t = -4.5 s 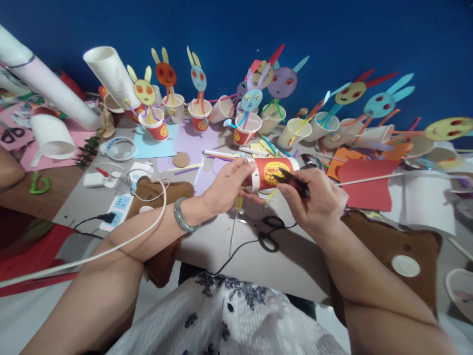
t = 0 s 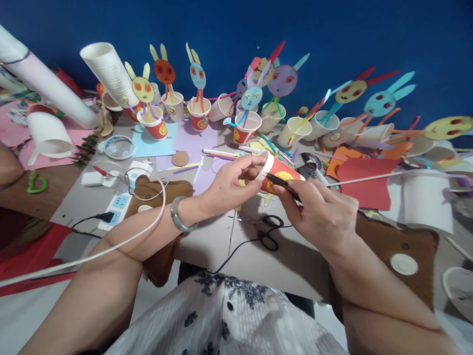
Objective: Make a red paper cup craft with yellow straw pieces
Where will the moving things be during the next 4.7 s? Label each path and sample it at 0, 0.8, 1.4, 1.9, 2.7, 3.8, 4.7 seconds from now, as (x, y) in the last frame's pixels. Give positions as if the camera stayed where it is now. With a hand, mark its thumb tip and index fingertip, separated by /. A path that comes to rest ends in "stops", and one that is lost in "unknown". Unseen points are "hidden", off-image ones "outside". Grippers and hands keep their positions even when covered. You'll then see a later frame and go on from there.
red paper cup with yellow emblem: (281, 177) (273, 184) (260, 197) (261, 196) (265, 208) (261, 225) (272, 218)
small dark scissors: (282, 183) (282, 185) (286, 187) (291, 186) (295, 191) (299, 205) (333, 186)
left hand: (267, 179)/(268, 163) (268, 181)/(272, 168) (273, 184)/(279, 162) (271, 183)/(278, 156) (275, 190)/(280, 160) (275, 209)/(290, 173) (272, 201)/(287, 167)
right hand: (276, 188)/(285, 186) (277, 188)/(287, 195) (278, 189)/(284, 188) (280, 187)/(287, 188) (287, 191)/(299, 197) (288, 205)/(302, 208) (344, 186)/(325, 186)

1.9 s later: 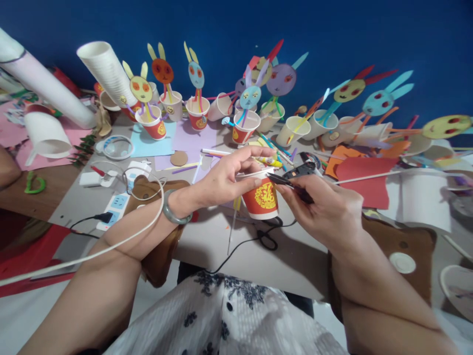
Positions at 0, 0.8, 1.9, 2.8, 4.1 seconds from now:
red paper cup with yellow emblem: (259, 195) (264, 208) (259, 225) (271, 217) (256, 196)
small dark scissors: (290, 185) (293, 191) (298, 205) (331, 186) (279, 180)
left hand: (270, 183)/(277, 155) (273, 189)/(278, 159) (273, 208)/(288, 173) (270, 200)/(286, 166) (253, 153)/(242, 171)
right hand: (278, 187)/(285, 187) (286, 191)/(298, 196) (286, 204)/(300, 207) (342, 185)/(323, 186) (268, 184)/(272, 184)

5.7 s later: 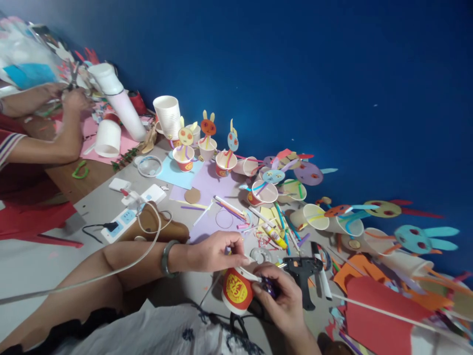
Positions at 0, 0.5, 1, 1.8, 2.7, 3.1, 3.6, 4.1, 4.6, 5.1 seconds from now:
red paper cup with yellow emblem: (239, 290) (232, 286) (230, 277) (242, 267) (247, 265) (249, 270) (250, 270) (253, 272) (251, 282) (251, 263)
small dark scissors: (268, 286) (260, 288) (257, 284) (274, 276) (269, 309) (283, 286) (284, 277) (293, 272) (292, 294) (283, 284)
left hand: (251, 263)/(239, 258) (251, 263)/(237, 257) (248, 255)/(238, 255) (245, 234)/(237, 235) (250, 298)/(257, 244) (247, 307)/(255, 250) (250, 316)/(256, 254) (245, 307)/(262, 262) (242, 293)/(254, 277) (244, 253)/(254, 238)
right hand: (255, 280)/(258, 281) (249, 281)/(251, 281) (248, 279)/(249, 277) (262, 270)/(266, 270) (253, 292)/(256, 291) (267, 275)/(272, 273) (266, 274)/(270, 273) (274, 270)/(276, 273) (268, 296)/(273, 283) (261, 272)/(271, 275)

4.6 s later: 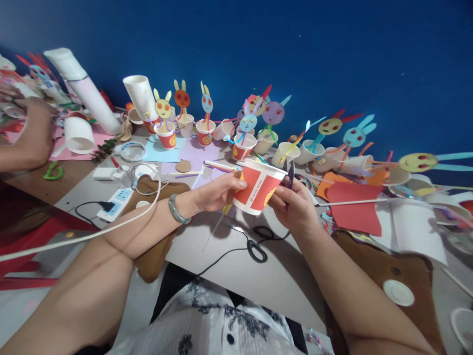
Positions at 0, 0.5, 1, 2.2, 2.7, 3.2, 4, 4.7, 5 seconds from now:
red paper cup with yellow emblem: (256, 186) (252, 183) (249, 203) (247, 185) (248, 181) (246, 184) (248, 187) stops
small dark scissors: (289, 177) (281, 184) (273, 188) (270, 192) (269, 192) (266, 192) (265, 203) stops
left hand: (252, 185)/(258, 186) (245, 175)/(249, 165) (255, 195)/(248, 193) (252, 177)/(245, 177) (253, 178)/(243, 180) (253, 181)/(245, 183) (251, 194)/(249, 197) stops
right hand: (273, 186)/(274, 184) (262, 183)/(271, 185) (253, 191)/(262, 188) (262, 195)/(264, 185) (261, 194)/(262, 189) (261, 194)/(266, 191) (267, 206)/(270, 208) stops

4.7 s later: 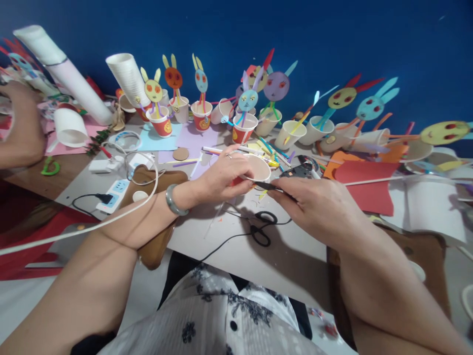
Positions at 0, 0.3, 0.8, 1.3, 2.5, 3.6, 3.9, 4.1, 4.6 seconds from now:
red paper cup with yellow emblem: (251, 171) (251, 169) (246, 157) (264, 154) (255, 150) (268, 154) (270, 156) (270, 158) (266, 163)
small dark scissors: (269, 187) (268, 185) (279, 176) (271, 172) (263, 175) (270, 172) (271, 171) stops
left hand: (253, 180)/(247, 183) (252, 178)/(247, 180) (249, 162)/(241, 163) (251, 164)/(241, 167) (257, 174)/(243, 180) (258, 172)/(245, 177) (256, 170)/(246, 174) stops
right hand: (271, 190)/(272, 193) (271, 188)/(272, 190) (276, 179)/(275, 177) (265, 175)/(270, 168) (261, 179)/(268, 181) (265, 176)/(270, 170) (267, 175)/(271, 170) (267, 175)/(272, 172) (271, 175)/(276, 176)

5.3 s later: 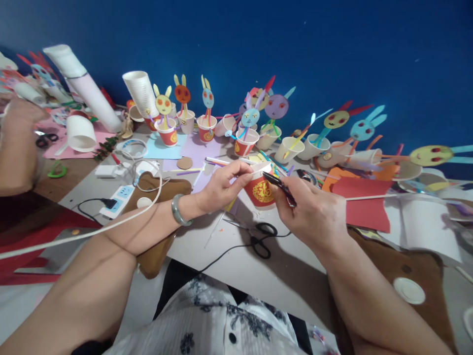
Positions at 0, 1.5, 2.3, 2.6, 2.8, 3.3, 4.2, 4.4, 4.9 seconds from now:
red paper cup with yellow emblem: (259, 186) (256, 186) (257, 186) (260, 195) (261, 191) (261, 190) (251, 197) stops
small dark scissors: (279, 186) (282, 189) (283, 203) (278, 194) (281, 193) (281, 219) (278, 202) (277, 202) (280, 205)
left hand: (254, 175)/(252, 179) (252, 174)/(249, 177) (252, 173)/(249, 175) (258, 185)/(258, 185) (259, 187)/(257, 185) (256, 180)/(254, 181) (256, 191)/(250, 192) (258, 192)/(251, 195) (258, 197)/(253, 200)
right hand: (273, 187)/(277, 184) (274, 190)/(273, 188) (266, 208)/(265, 198) (266, 194)/(266, 186) (271, 193)/(268, 185) (266, 218)/(264, 222) (271, 203)/(280, 205) (270, 203)/(285, 210) (272, 205)/(284, 212)

